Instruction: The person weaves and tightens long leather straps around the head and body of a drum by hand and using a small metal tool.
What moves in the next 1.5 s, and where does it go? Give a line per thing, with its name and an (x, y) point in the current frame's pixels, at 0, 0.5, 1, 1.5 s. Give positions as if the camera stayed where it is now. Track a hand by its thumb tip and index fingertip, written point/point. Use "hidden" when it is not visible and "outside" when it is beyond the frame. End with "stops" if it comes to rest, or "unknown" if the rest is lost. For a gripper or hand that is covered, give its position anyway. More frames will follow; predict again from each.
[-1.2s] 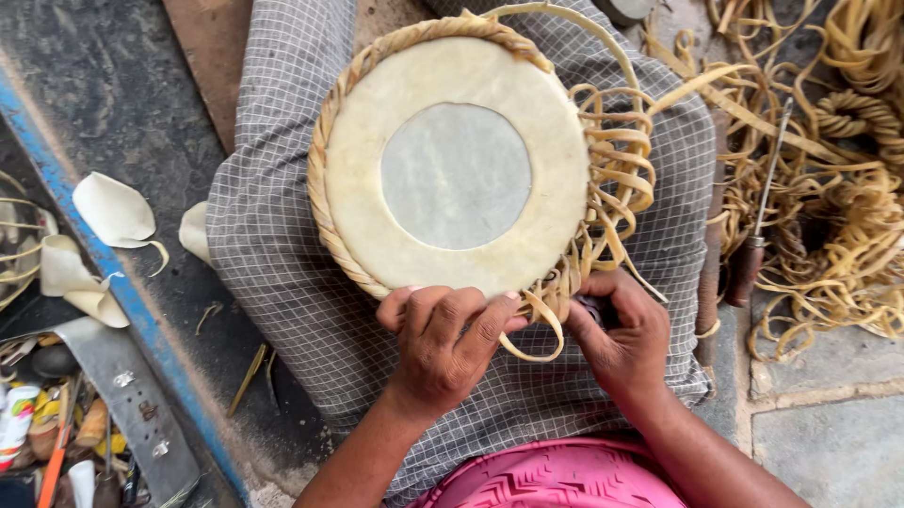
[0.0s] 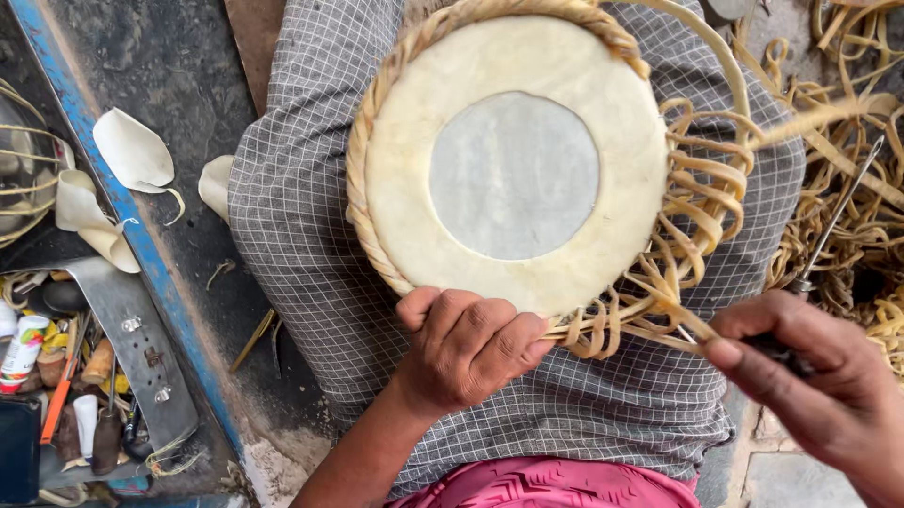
small metal awl with dark handle: (756, 349) (644, 410) (547, 405) (558, 373)
tan leather lacing strap: (688, 320) (540, 344) (541, 362) (565, 353)
left hand: (552, 336)/(536, 325) (496, 385)/(496, 367) (526, 412)/(522, 392) (529, 352)/(523, 308)
right hand: (716, 353)/(718, 341) (640, 430)/(619, 380) (554, 397)/(522, 347) (584, 359)/(555, 360)

